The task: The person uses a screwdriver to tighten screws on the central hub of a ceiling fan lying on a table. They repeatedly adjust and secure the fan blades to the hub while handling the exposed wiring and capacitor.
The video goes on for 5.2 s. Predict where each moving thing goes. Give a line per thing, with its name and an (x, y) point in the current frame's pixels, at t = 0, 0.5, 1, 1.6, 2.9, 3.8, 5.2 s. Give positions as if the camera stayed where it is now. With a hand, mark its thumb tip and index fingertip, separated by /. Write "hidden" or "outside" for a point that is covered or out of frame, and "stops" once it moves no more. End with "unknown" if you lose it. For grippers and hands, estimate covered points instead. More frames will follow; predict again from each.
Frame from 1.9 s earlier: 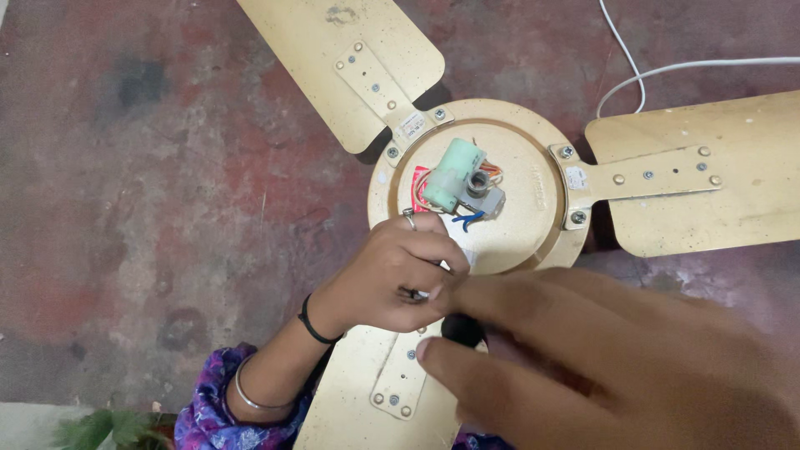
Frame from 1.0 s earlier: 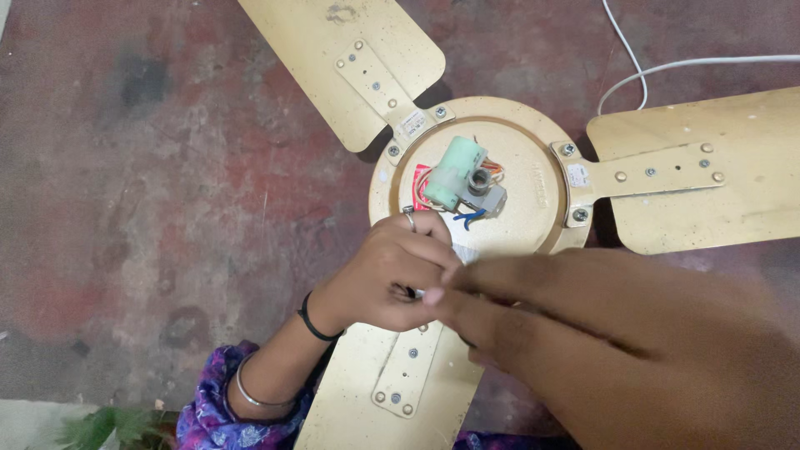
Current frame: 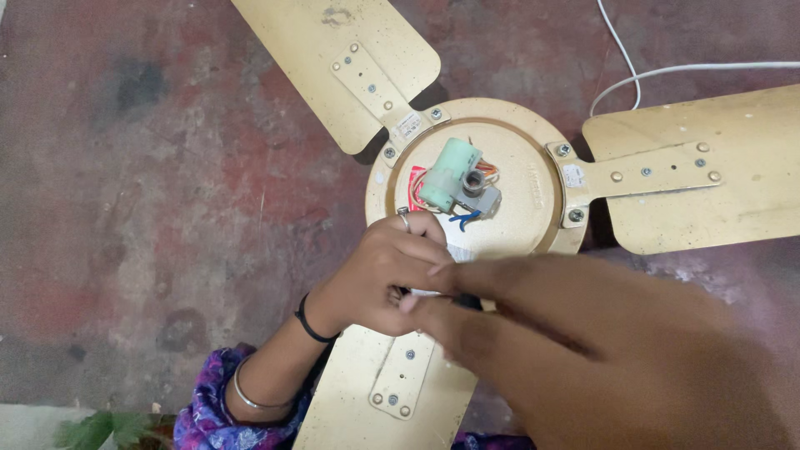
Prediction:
black-handled screwdriver: (466, 302) (466, 293) (465, 283) (412, 249) (401, 245) hidden hidden
left hand: (421, 304)/(445, 290) (435, 300)/(440, 296) (406, 260)/(431, 245) (400, 259)/(411, 245) (401, 259)/(411, 246) (390, 271)/(391, 262) (404, 275)/(376, 251)
right hand: (470, 342)/(427, 291) (490, 340)/(439, 277) (445, 309)/(468, 237) (396, 268)/(413, 229) (427, 251)/(404, 209) (448, 281)/(388, 271) (425, 269)/(377, 246)

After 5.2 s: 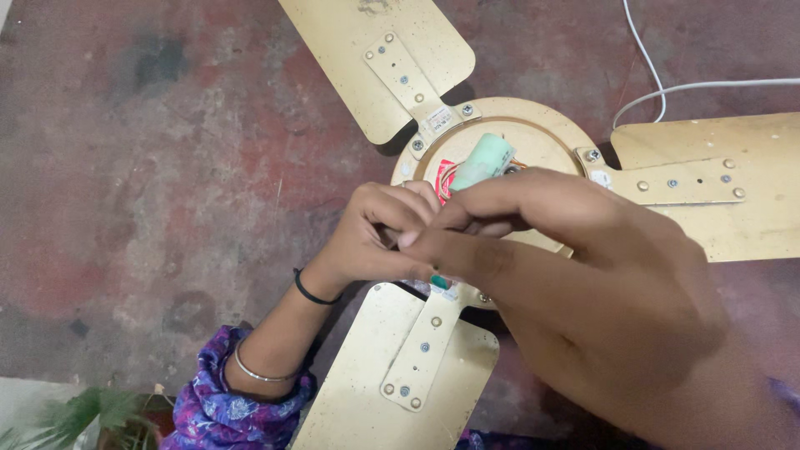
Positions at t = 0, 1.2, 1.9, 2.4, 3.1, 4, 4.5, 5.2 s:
black-handled screwdriver: hidden (445, 255) (460, 250) (451, 244) (440, 235) (463, 244) (471, 237) (458, 267)
left hand: (429, 275)/(401, 249) (426, 266)/(435, 235) (436, 269)/(424, 257) (430, 272)/(442, 238) (428, 265)/(424, 241) (422, 277)/(431, 250) (427, 268)/(430, 247) (428, 278)/(434, 254)
right hand: (472, 269)/(430, 243) (418, 292)/(427, 211) (416, 275)/(439, 192) (493, 256)/(415, 212) (429, 256)/(418, 189) (433, 276)/(494, 230) (464, 272)/(489, 226) (482, 299)/(473, 251)

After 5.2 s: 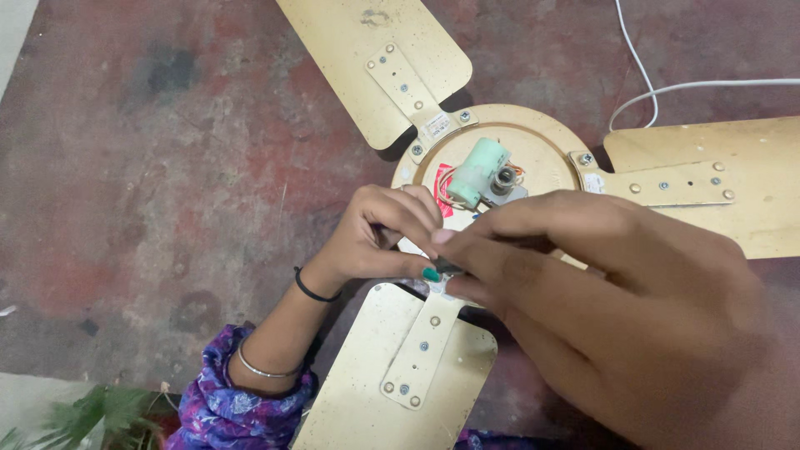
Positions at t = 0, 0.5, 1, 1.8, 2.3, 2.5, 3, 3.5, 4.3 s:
black-handled screwdriver: (449, 264) (464, 257) (472, 258) (444, 212) (439, 212) (441, 200) (435, 207) (438, 221) hidden
left hand: (427, 277)/(432, 254) (431, 274)/(431, 257) (426, 279)/(431, 256) (427, 260)/(436, 245) (418, 256)/(425, 237) (420, 257)/(427, 236) (418, 264)/(420, 245) (412, 261)/(398, 248) (418, 267)/(423, 249)
right hand: (472, 295)/(463, 248) (419, 296)/(464, 220) (440, 281)/(499, 239) (458, 260)/(412, 203) (457, 245)/(433, 209) (467, 254)/(424, 220) (465, 256)/(421, 224) (428, 261)/(406, 227) (424, 259)/(404, 214)

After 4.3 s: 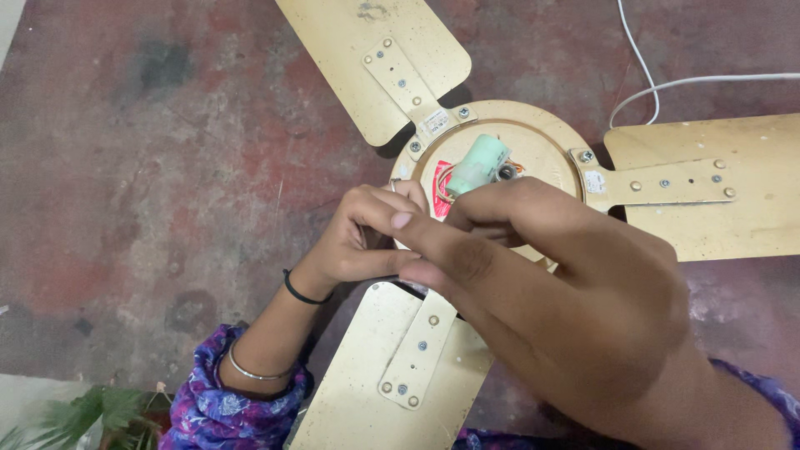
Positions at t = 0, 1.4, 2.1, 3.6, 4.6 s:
right hand: (422, 264)/(401, 218) (438, 280)/(452, 238) (445, 275)/(441, 237) (431, 254)/(516, 290) (451, 298)/(464, 257)

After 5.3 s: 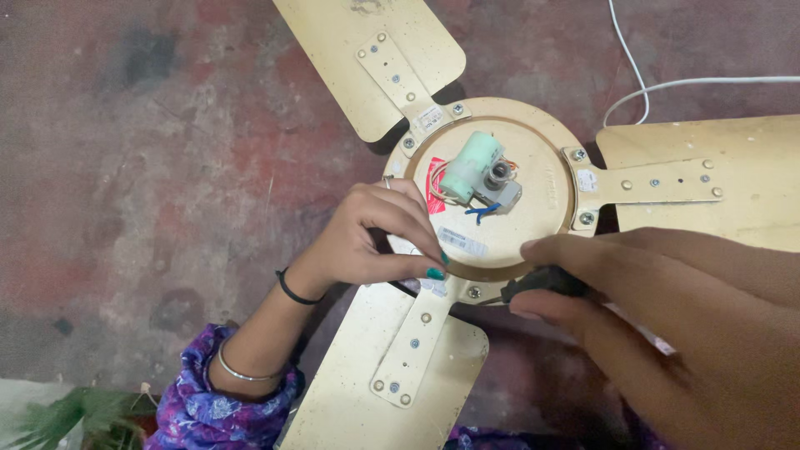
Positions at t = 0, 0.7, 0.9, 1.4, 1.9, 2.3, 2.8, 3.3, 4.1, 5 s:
black-handled screwdriver: (540, 284) (521, 262) (517, 255) hidden hidden hidden (484, 303) (490, 319) (500, 345) hidden
left hand: (434, 272)/(434, 257) (431, 272)/(433, 257) (431, 272)/(433, 255) (431, 272)/(433, 255) (426, 264)/(428, 250) (450, 297)/(464, 282) (446, 296)/(437, 297) (448, 299)/(464, 291) (453, 292)/(460, 293) (455, 306)/(461, 297)
right hand: (550, 312)/(556, 251) (517, 278)/(513, 217) (521, 272)/(521, 213) (535, 323)/(450, 274) (505, 332)/(435, 266) (467, 332)/(441, 275) (481, 362)/(442, 325) (532, 392)/(450, 351) (513, 404)/(455, 358) (457, 310)/(535, 318)

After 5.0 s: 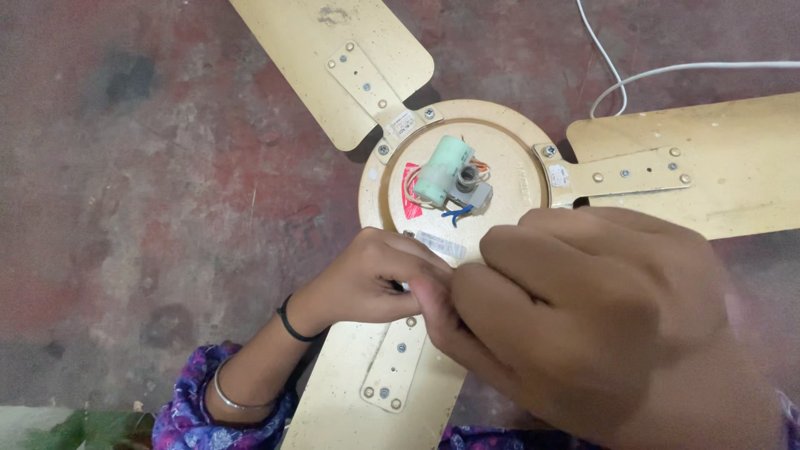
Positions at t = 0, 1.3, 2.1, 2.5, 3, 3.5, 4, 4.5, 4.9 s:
black-handled screwdriver: hidden (452, 305) (608, 198) (657, 164) (643, 165) (640, 161) (622, 170) (638, 158) (637, 182)
left hand: (439, 303)/(445, 294) (432, 294)/(442, 286) (444, 290)/(452, 274) (447, 297)/(458, 290) (447, 301)/(457, 294) (448, 302)/(459, 295) (447, 304)/(457, 295) (495, 292)/(515, 269) (525, 293)/(578, 202)
right hand: (430, 305)/(504, 308) (445, 352)/(443, 255) (497, 276)/(471, 236) (702, 155)/(694, 117) (670, 152)/(651, 127) (669, 147)/(664, 111) (641, 148)/(611, 140) (648, 150)/(637, 107) (633, 192)/(621, 152)

